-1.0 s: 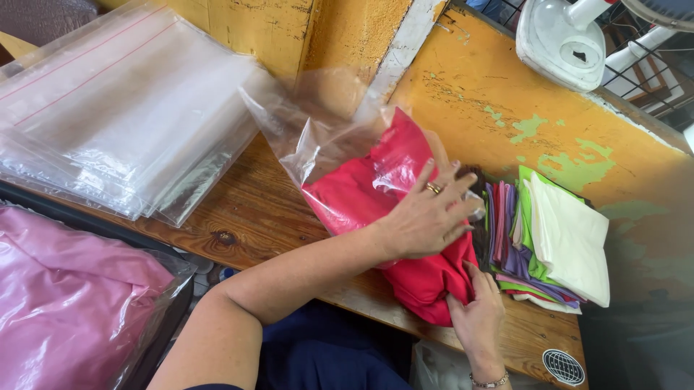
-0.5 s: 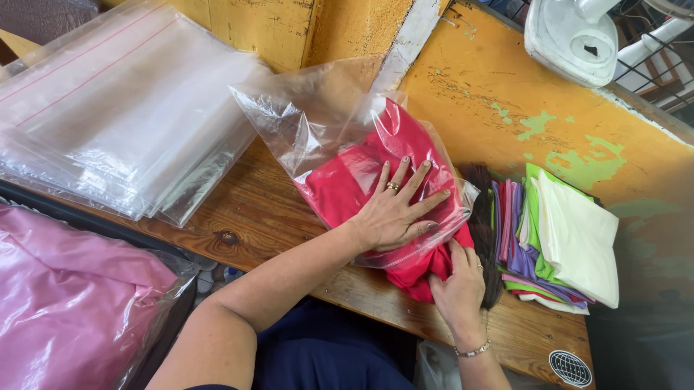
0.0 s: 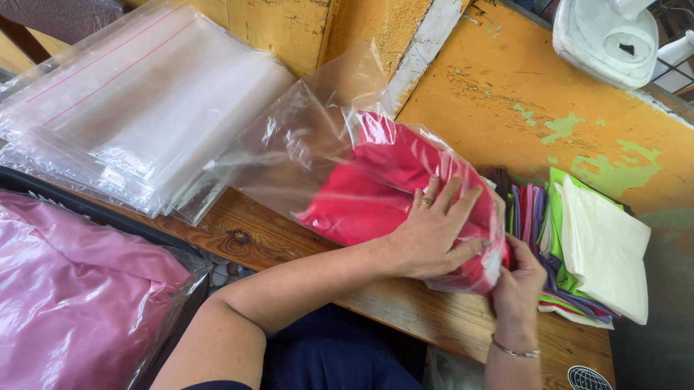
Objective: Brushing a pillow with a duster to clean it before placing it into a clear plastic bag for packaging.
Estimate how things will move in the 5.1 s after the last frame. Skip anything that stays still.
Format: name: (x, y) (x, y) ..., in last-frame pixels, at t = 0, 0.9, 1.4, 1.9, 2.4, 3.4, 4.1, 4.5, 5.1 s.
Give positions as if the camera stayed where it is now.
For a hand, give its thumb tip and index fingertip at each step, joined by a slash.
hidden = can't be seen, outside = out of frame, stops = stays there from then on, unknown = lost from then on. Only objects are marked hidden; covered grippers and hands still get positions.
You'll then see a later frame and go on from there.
red pillow: (403, 200) (373, 191) (381, 207) (364, 176) (383, 188) (369, 186) (380, 197) (359, 214) (371, 215)
clear plastic bag: (363, 175) (362, 186) (387, 212) (383, 209) (398, 210) (392, 214) (396, 213) (377, 219) (383, 219)
left hand: (485, 242)/(478, 185) (490, 239)/(489, 197) (463, 231)/(462, 187) (476, 243)/(473, 205) (444, 213)/(441, 172) (456, 217)/(459, 174) (421, 193)/(411, 160) (425, 187)/(418, 150) (417, 195)/(409, 157)
right hand: (483, 261)/(495, 231) (461, 249)/(466, 220) (434, 293)/(457, 250) (428, 241)/(454, 214) (409, 289)/(441, 228) (381, 286)/(398, 237) (447, 304)/(460, 270) (424, 220)/(437, 192) (582, 236)/(583, 221)

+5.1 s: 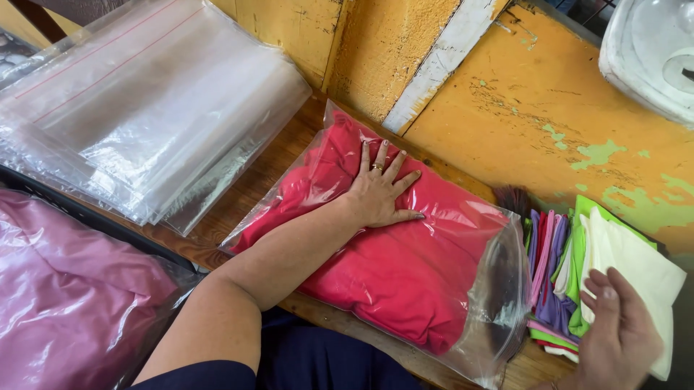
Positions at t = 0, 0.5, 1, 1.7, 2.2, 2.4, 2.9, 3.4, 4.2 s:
red pillow: (374, 233) (370, 236) (380, 228) (375, 228) (387, 219) (388, 223) (386, 226) (378, 223) (388, 218)
clear plastic bag: (386, 238) (377, 238) (385, 230) (380, 231) (393, 222) (392, 225) (391, 228) (384, 226) (393, 221)
left hand: (425, 217)/(421, 172) (424, 212)/(420, 172) (425, 208)/(419, 169) (432, 168)/(435, 151) (398, 166)/(386, 134) (397, 169)/(387, 138) (396, 180)/(386, 145) (387, 228)/(384, 195) (390, 221)/(389, 191)
right hand: (608, 290)/(611, 272) (407, 256)/(432, 225) (405, 250)/(430, 220) (454, 213)/(484, 182) (426, 204)/(459, 189) (423, 208)/(456, 193) (413, 221)/(447, 201) (376, 272)/(402, 232) (400, 260)/(418, 224)

